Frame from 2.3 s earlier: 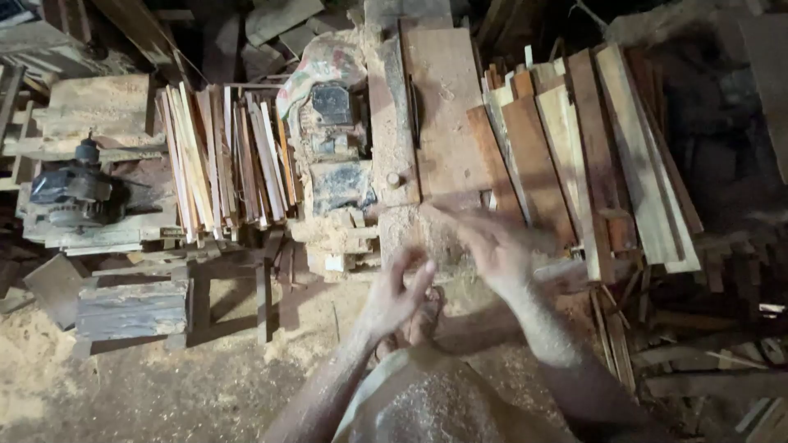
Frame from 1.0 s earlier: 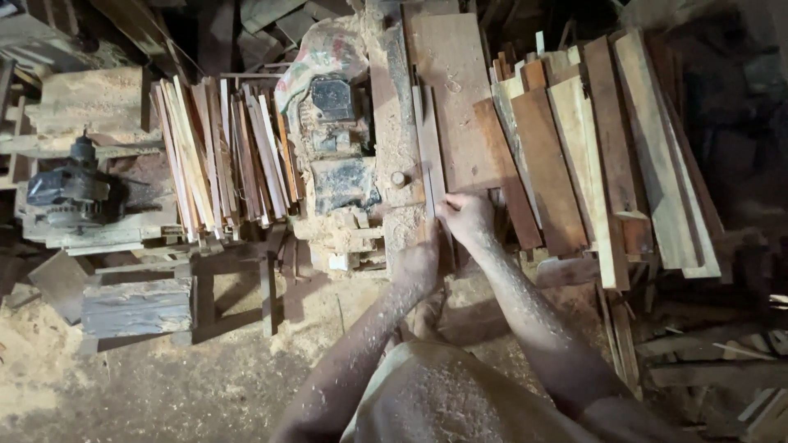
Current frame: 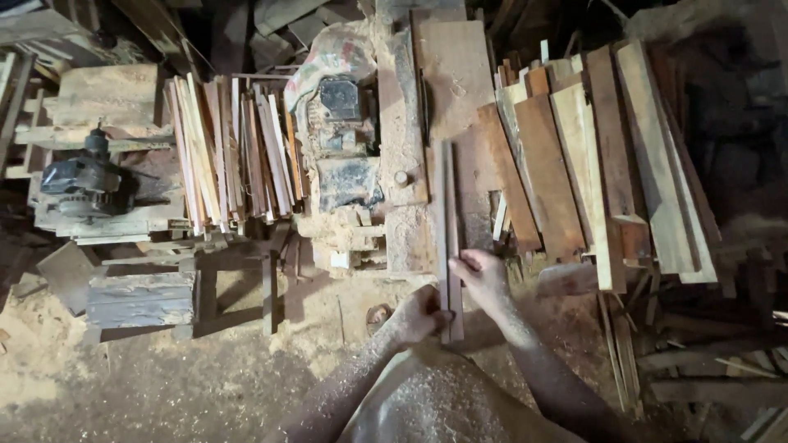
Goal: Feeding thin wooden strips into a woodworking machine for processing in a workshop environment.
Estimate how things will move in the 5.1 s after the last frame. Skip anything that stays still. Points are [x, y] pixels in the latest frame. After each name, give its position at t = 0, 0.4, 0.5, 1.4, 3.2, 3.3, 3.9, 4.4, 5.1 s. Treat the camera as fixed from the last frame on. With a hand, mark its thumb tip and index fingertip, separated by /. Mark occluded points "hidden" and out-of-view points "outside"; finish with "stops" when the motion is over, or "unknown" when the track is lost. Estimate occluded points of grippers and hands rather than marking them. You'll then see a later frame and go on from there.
pinkish-brown wooden slat: [453, 240] [479, 185] [476, 190] [432, 216] [458, 239] [500, 164] [433, 225] [433, 205] [425, 150]
thin dark brown wooden strip: [441, 240] [465, 178] [472, 177] [470, 171] stops
left hand: [452, 318]/[443, 306] [469, 256]/[465, 256] [463, 239]/[466, 230] [446, 335]/[431, 274] [442, 279]/[437, 280] [434, 270]/[411, 233] [431, 318]/[437, 282] [443, 314]/[435, 272] [432, 244]/[431, 194]
right hand: [451, 262]/[459, 255] [475, 219]/[484, 214] [472, 220]/[481, 213] [423, 201]/[427, 194] [462, 240]/[459, 233] [473, 201]/[478, 201] [425, 206]/[432, 197] [425, 191]/[432, 183] [430, 183]/[435, 179]

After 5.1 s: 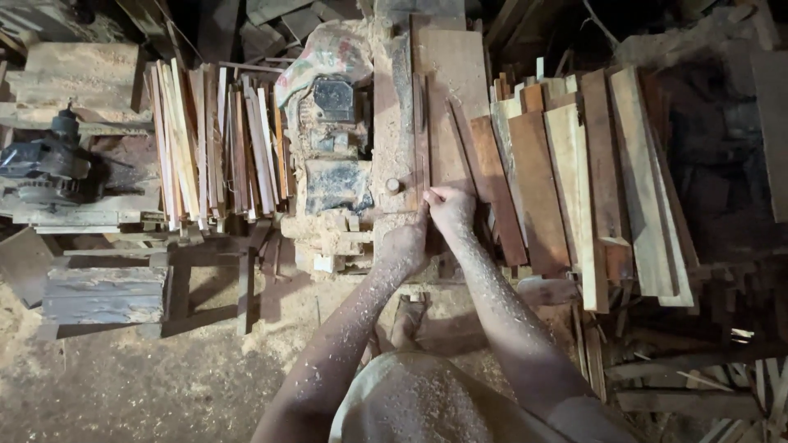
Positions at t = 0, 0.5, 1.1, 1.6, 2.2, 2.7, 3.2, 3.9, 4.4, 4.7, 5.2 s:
pinkish-brown wooden slat: [421, 158] [424, 179] [431, 257] [432, 229] [245, 157] [219, 135] [224, 146] [224, 146] [224, 146] hidden hidden
thin dark brown wooden strip: [469, 178] [469, 178] [474, 183] [445, 232] [210, 152] [181, 129] hidden hidden hidden hidden hidden
narrow orange-brown board: [497, 190] [497, 190] [497, 190] [497, 190] [497, 190] [497, 190] [497, 190] [487, 184] [438, 231] [423, 221] [422, 216]
left hand: [423, 253]/[425, 203] [430, 271]/[427, 246] [431, 326]/[427, 321] [444, 312]/[432, 302] [270, 228]/[265, 221] [238, 210]/[231, 192] [273, 224]/[267, 197] [473, 258]/[466, 237] [440, 282]/[433, 277] [438, 298]/[421, 272] [431, 309]/[422, 258]
right hand: [424, 191]/[429, 187] [429, 232]/[428, 231] [472, 247]/[483, 240] [428, 305]/[436, 289] [274, 215]/[272, 204] [218, 187]/[227, 184] [276, 211]/[273, 208] [477, 203]/[500, 192] [445, 228]/[451, 218] [423, 218]/[431, 209] [418, 208]/[426, 201]

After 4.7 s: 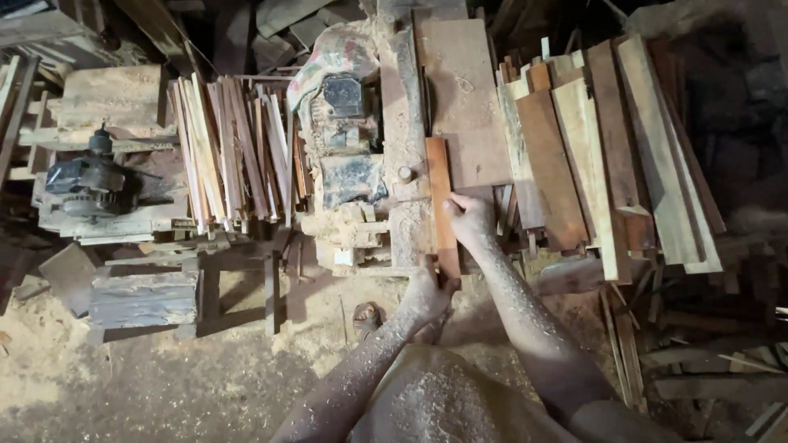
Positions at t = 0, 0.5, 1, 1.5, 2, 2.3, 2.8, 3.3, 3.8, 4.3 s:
narrow orange-brown board: [442, 207] [440, 201] [440, 188] [437, 163] [434, 139] [437, 158] [481, 184] [444, 211] [441, 197] [437, 161]
left hand: [462, 283]/[443, 259] [455, 292]/[443, 243] [444, 281]/[442, 231] [449, 255]/[440, 204] [442, 213]/[438, 172] [447, 230]/[437, 206] [441, 247]/[433, 234] [465, 292]/[437, 241] [445, 285]/[438, 240] [435, 243]/[435, 200]
right hand: [441, 204]/[448, 195] [435, 195]/[443, 187] [439, 181]/[446, 175] [442, 193]/[449, 186] [439, 164]/[445, 158] [444, 188]/[448, 184] [471, 192]/[462, 197] [436, 195]/[447, 188] [438, 180]/[447, 174] [440, 192]/[449, 185]

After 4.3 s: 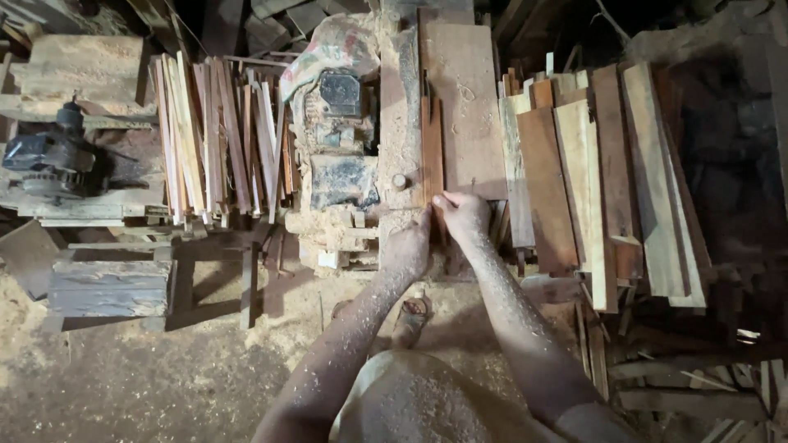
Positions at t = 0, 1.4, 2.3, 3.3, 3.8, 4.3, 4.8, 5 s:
narrow orange-brown board: [432, 170] [453, 200] [430, 217] [430, 187] [429, 162] [429, 190] [441, 244] [455, 242]
left hand: [424, 253]/[427, 210] [468, 285]/[466, 280] [436, 306]/[428, 261] [431, 281]/[428, 232] [427, 239]/[430, 203] [432, 258]/[428, 239] [450, 294]/[446, 312] [436, 270]/[434, 278]
right hand: [432, 201]/[442, 195] [455, 230]/[469, 226] [426, 194]/[433, 188] [432, 214]/[441, 208] [432, 187]/[435, 182] [437, 219]/[433, 216] [462, 214]/[456, 199] [448, 236]/[447, 227]

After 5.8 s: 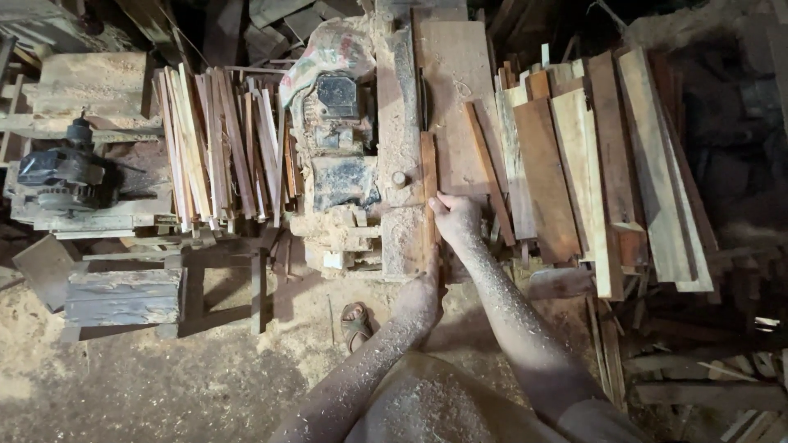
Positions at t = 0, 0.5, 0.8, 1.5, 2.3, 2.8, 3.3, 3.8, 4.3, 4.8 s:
narrow orange-brown board: [431, 206] [430, 183] [430, 162] [429, 185] [425, 220] [285, 185] [249, 129] [265, 142] stops
thin orange wooden strip: [489, 174] [489, 174] [489, 174] [489, 174] [446, 218] [288, 188] [258, 128] [275, 141] stops
wide reddish-brown board: [547, 178] [547, 178] [547, 178] [547, 178] [547, 178] [547, 178] [547, 178] [547, 178] [535, 175] [533, 169]
left hand: [446, 296]/[434, 251] [432, 267]/[432, 220] [433, 245]/[436, 196] [439, 261]/[424, 225] [432, 286]/[430, 281] [309, 243]/[302, 245] [268, 183]/[259, 178] [289, 223]/[299, 217] [459, 223]/[459, 205] [489, 224]/[486, 212]
right hand: [430, 200]/[435, 194] [429, 185]/[437, 179] [432, 184]/[438, 181] [429, 215]/[434, 214] [447, 239]/[451, 243] [313, 223]/[313, 216] [274, 171]/[279, 161] [282, 198]/[282, 185] [499, 183]/[523, 155] [516, 188]/[552, 164]

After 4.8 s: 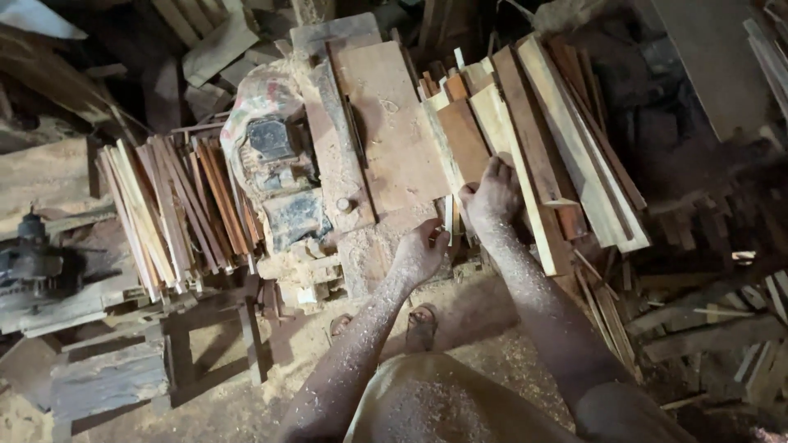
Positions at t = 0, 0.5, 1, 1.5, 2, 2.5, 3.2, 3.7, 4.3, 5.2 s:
wide reddish-brown board: [478, 170] [413, 233] [400, 225] [397, 211] [391, 191] [388, 176] [396, 218] [423, 212] [407, 230] [398, 212]
left hand: [446, 233]/[442, 221] [425, 283]/[422, 280] [423, 310]/[391, 276] [403, 294]/[393, 256] [399, 270]/[391, 233] [395, 251]/[386, 215] [401, 278]/[390, 259] [397, 278]/[395, 265] [437, 303]/[417, 267] [398, 296]/[397, 251]
right hand: [465, 192]/[492, 163] [405, 229]/[427, 211] [405, 215]/[411, 205] [400, 200]/[406, 191] [394, 181]/[400, 172] [391, 165]/[397, 157] [401, 204]/[407, 194] [425, 226]/[421, 218] [402, 218]/[411, 207] [398, 196]/[407, 189]

